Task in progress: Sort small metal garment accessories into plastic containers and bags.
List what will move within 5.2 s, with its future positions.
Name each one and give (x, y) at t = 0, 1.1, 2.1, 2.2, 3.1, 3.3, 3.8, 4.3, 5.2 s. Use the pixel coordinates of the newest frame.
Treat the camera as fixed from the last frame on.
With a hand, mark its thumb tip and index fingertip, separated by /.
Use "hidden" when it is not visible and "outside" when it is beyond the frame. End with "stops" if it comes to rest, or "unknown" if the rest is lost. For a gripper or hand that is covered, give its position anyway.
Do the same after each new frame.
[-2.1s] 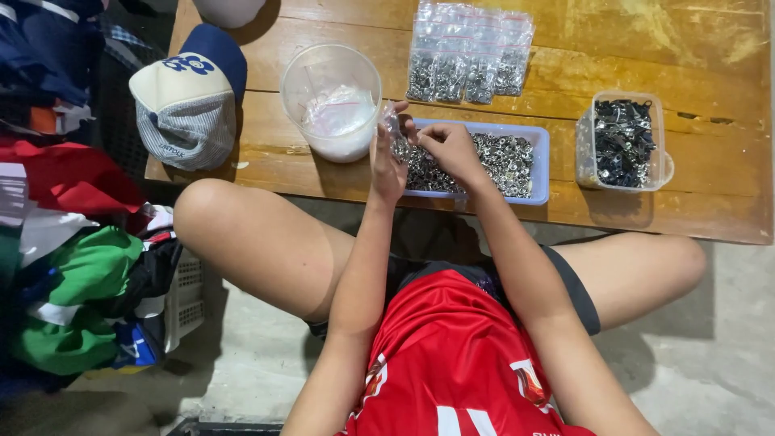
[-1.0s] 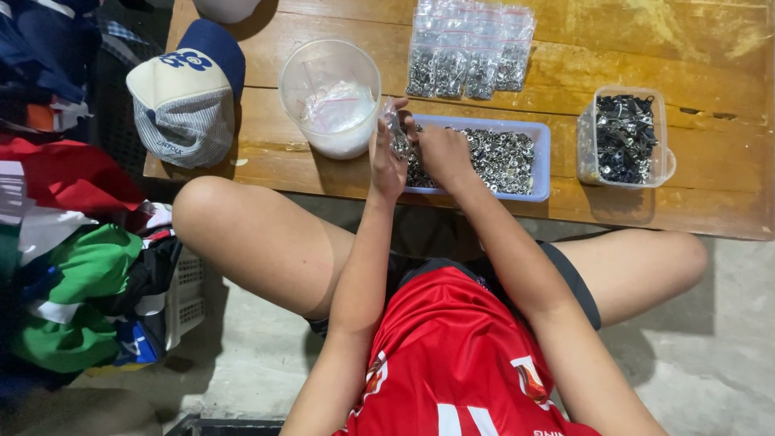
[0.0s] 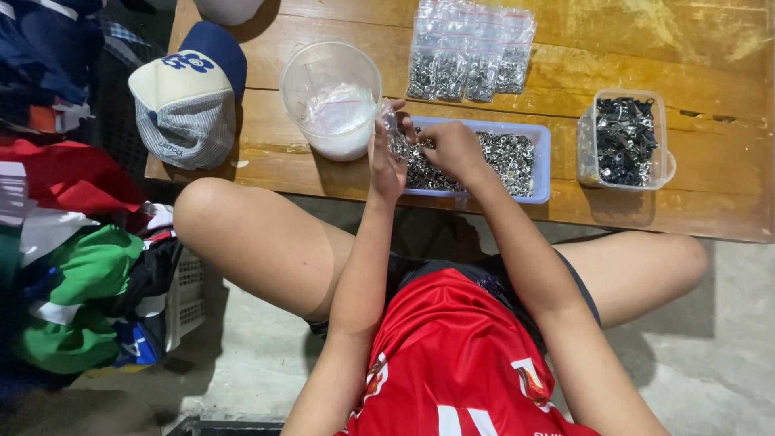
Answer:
small clear zip bag of metal pieces: (395, 134) (463, 145) (461, 146) (448, 137) (412, 127) (414, 128) (435, 136) (446, 145) (429, 133)
left hand: (373, 125)/(401, 103) (480, 150)/(470, 122) (479, 151)/(472, 128) (462, 138)/(464, 118) (441, 136)/(410, 88) (441, 137)/(414, 88) (465, 145)/(454, 107) (474, 151)/(471, 126) (426, 121)/(437, 99)
right hand: (422, 147)/(414, 142) (544, 94)/(510, 108) (542, 101)/(477, 88) (514, 97)/(486, 91) (482, 164)/(482, 159) (513, 144)/(506, 142) (503, 146)/(495, 148) (487, 146)/(471, 149) (474, 152)/(469, 143)

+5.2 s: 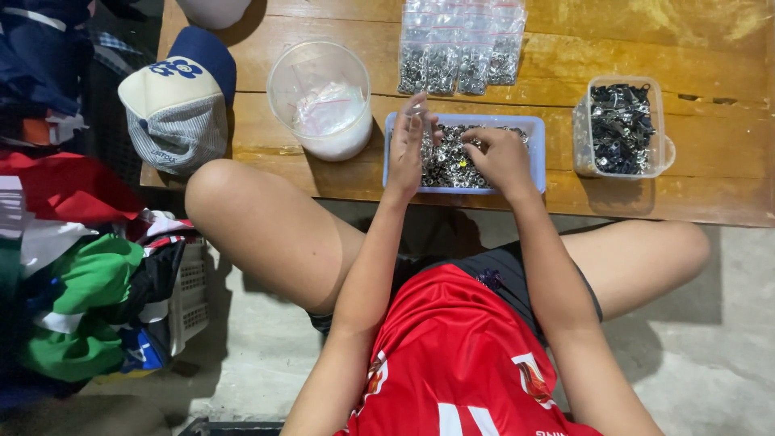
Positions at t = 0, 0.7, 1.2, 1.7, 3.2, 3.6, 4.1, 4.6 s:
small clear zip bag of metal pieces: (419, 128) (418, 128) (418, 128) (419, 129) (417, 127) (412, 133) (458, 145) (466, 145)
left hand: (414, 117)/(425, 93) (415, 116)/(424, 96) (415, 116)/(425, 96) (415, 117)/(425, 97) (415, 118)/(424, 95) (387, 115)/(418, 93) (475, 154)/(467, 120) (477, 160)/(471, 124)
right hand: (466, 146)/(461, 136) (490, 130)/(487, 130) (469, 156)/(469, 147) (473, 144)/(468, 138) (480, 126)/(481, 140) (463, 145)/(463, 143) (541, 89)/(524, 105) (546, 97)/(487, 118)

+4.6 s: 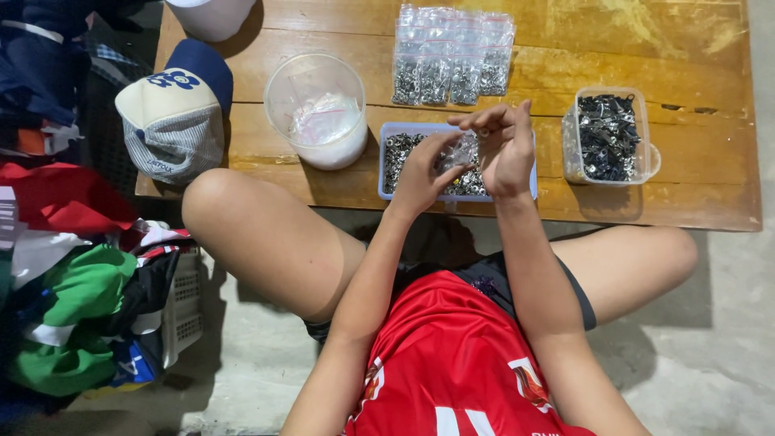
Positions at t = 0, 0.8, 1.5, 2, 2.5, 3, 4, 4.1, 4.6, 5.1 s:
small clear zip bag of metal pieces: (459, 153) (446, 152) (455, 145) (459, 143) (507, 82) (498, 84) (493, 68) stops
left hand: (470, 167)/(464, 132) (464, 144)/(438, 138) (458, 154)/(451, 145) (460, 145)/(454, 133) (438, 131)/(439, 128) (439, 135)/(437, 131) (607, 369)/(641, 371) (644, 391)/(682, 400) (630, 334)/(666, 348) (469, 208)/(479, 191)
right hand: (535, 105)/(480, 126) (445, 180)/(438, 154) (454, 161)/(459, 153) (456, 154)/(462, 154) (503, 95)/(513, 96) (499, 93)/(506, 87) (369, 301)/(352, 299) (354, 330)/(335, 329) (398, 295)/(386, 295) (443, 229)/(436, 233)

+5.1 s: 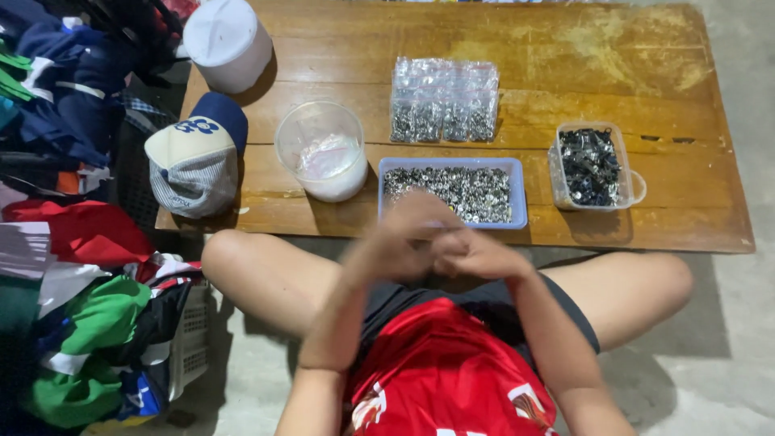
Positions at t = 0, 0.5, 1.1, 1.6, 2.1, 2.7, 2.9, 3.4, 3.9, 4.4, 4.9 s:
small clear zip bag: hidden hidden (312, 124) (427, 171) (428, 171) (442, 170) (446, 174) (438, 189) (440, 192) (436, 184) (434, 187)
left hand: (457, 239)/(465, 224) (322, 157)/(322, 140) (308, 118)/(313, 121) (421, 162)/(420, 159) (429, 172)/(426, 172) (418, 156)/(417, 151) (440, 184)/(434, 140) (452, 208)/(453, 164) (453, 210)/(452, 168) (450, 202)/(441, 166) (442, 200)/(443, 168)
right hand: (439, 260)/(433, 265) (445, 191)/(450, 194) (450, 189)/(452, 194) (427, 194)/(432, 171) (433, 187)/(430, 187) (463, 173)/(461, 182) (463, 178)/(462, 182) (452, 185)/(452, 192) (450, 189)/(452, 198) (451, 176)/(461, 168) (436, 194)/(426, 199)

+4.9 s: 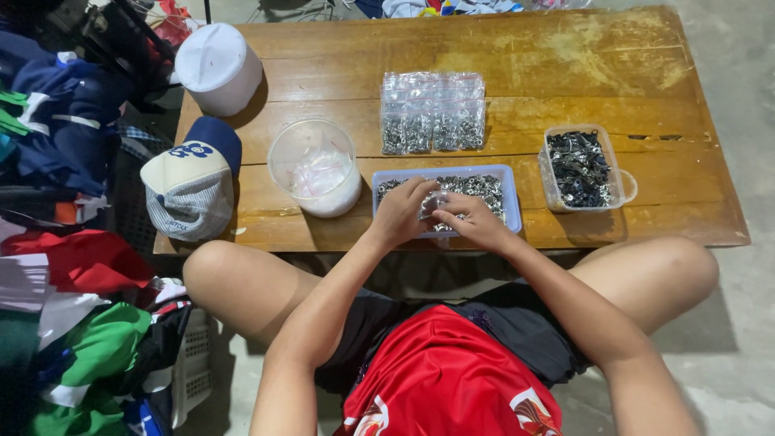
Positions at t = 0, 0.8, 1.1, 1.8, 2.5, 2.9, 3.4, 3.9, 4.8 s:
small clear zip bag: (434, 203) (443, 186) (443, 180) (433, 182) (438, 195) (395, 166) (379, 173) (386, 172) (395, 174)
left hand: (442, 215)/(441, 184) (441, 203)/(440, 171) (430, 196)/(434, 163) (412, 175)/(412, 149) (450, 212)/(446, 175) (406, 166)/(407, 145) (358, 158)/(385, 147) (374, 158)/(390, 148) (393, 164)/(397, 147)
right hand: (435, 211)/(426, 216) (453, 190)/(443, 192) (464, 183)/(450, 184) (466, 183)/(453, 181) (439, 203)/(434, 210) (484, 168)/(471, 160) (447, 188)/(443, 184) (443, 193)/(441, 190) (483, 157)/(472, 158)

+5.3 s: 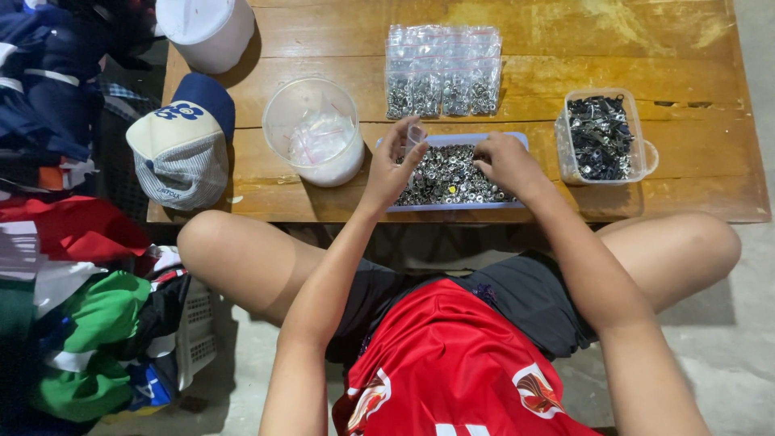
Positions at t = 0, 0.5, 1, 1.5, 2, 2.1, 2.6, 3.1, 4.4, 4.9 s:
small clear zip bag: (411, 143) (442, 169) (446, 173) (424, 138) (414, 134) (416, 134) (443, 163) (431, 148) (446, 163) (449, 173)
left hand: (427, 146)/(419, 117) (460, 186)/(453, 144) (467, 188)/(463, 148) (438, 145)/(436, 116) (430, 134)/(424, 106) (432, 134)/(426, 107) (463, 178)/(459, 143) (448, 156)/(442, 123) (465, 177)/(460, 144) (467, 188)/(467, 155)
right hand: (477, 165)/(476, 157) (472, 157)/(467, 144) (460, 153)/(450, 142) (496, 160)/(491, 160) (460, 168)/(464, 169) (460, 165)/(463, 171) (465, 147)/(461, 140) (499, 192)/(497, 189) (481, 169)/(478, 164) (469, 171)/(466, 161)

